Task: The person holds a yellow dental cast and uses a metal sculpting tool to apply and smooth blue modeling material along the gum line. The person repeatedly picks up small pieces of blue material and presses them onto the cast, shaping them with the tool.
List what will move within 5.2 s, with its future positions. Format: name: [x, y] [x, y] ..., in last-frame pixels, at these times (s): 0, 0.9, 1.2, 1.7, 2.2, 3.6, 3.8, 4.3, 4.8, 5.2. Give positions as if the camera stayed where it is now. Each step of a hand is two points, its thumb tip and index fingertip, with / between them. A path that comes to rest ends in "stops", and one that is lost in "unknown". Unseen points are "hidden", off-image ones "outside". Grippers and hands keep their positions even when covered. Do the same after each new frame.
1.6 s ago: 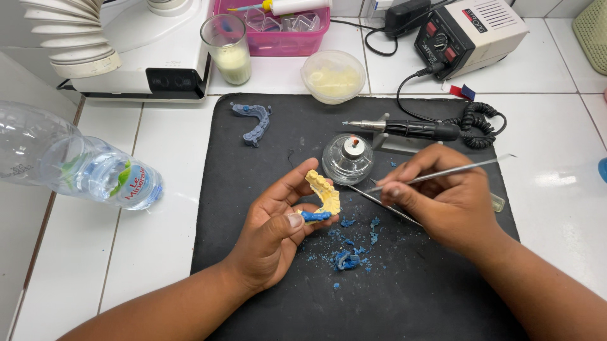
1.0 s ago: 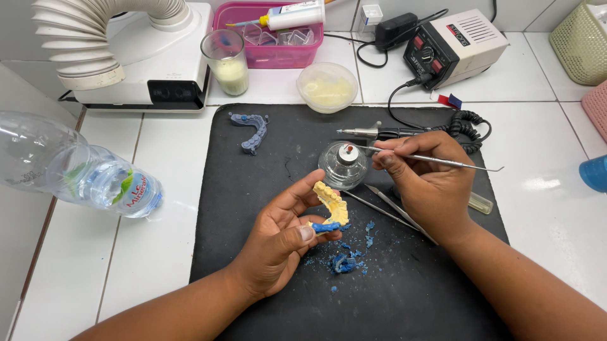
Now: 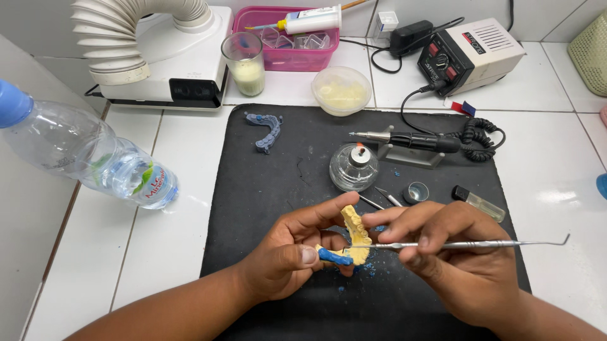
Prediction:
yellow dental cast with blue wax: [357, 240] [354, 245] [355, 244] [355, 245] [356, 246] [357, 265] [354, 258] [346, 224] [334, 229] [342, 223]
metal sculpting tool with hooked tip: [457, 245] [472, 270] [471, 271] [470, 272] [469, 271] [394, 244] [395, 251] stops
left hand: [314, 250]/[356, 196] [311, 250]/[357, 205] [314, 250]/[359, 205] [314, 250]/[359, 205] [314, 251]/[361, 205] [307, 290]/[355, 211] [303, 284]/[348, 206] [305, 235]/[332, 184] [298, 232]/[327, 185] [303, 233]/[331, 183]
right hand: [411, 253]/[422, 245] [409, 272]/[431, 271] [408, 271]/[432, 271] [408, 273]/[431, 273] [410, 271]/[433, 274] [417, 267]/[390, 250] [416, 265]/[386, 248] outside outside [452, 278]/[441, 270]

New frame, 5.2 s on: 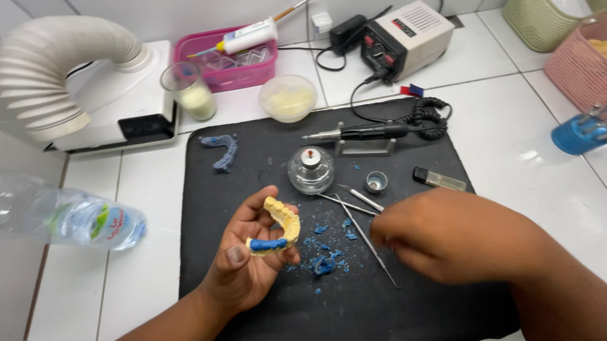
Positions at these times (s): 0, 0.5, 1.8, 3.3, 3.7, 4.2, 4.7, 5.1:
metal sculpting tool with hooked tip: [366, 241] [363, 226] [381, 145] [378, 146] [380, 147] [381, 157] [366, 179] [366, 182]
left hand: [241, 247]/[274, 190] [248, 249]/[278, 193] [252, 258]/[285, 197] [249, 248]/[285, 196] [248, 246]/[285, 195] [240, 239]/[273, 188] stops
right hand: [395, 257]/[386, 251] [361, 239]/[377, 234] [365, 150]/[361, 149] [360, 149]/[356, 149] [359, 151]/[355, 149] [350, 175]/[355, 176] [337, 202]/[348, 201] [338, 204]/[347, 203]

